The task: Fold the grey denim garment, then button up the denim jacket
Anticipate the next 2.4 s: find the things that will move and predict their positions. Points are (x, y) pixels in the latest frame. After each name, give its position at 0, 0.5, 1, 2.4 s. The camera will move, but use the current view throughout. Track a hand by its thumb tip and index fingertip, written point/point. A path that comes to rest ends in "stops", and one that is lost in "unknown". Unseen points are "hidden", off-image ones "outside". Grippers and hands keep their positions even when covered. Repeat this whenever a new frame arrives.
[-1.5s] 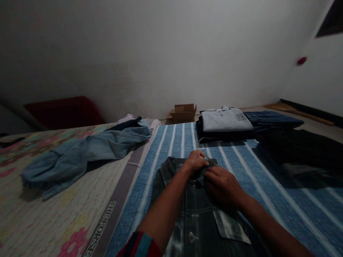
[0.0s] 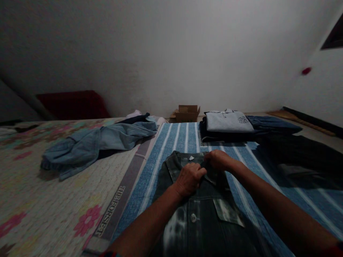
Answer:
left hand: (198, 176)/(203, 175) (201, 179)/(202, 178) (199, 175)/(199, 174) (200, 174)/(202, 164)
right hand: (213, 163)/(207, 164) (212, 162)/(206, 164) (212, 160)/(207, 162) (207, 169)/(203, 169)

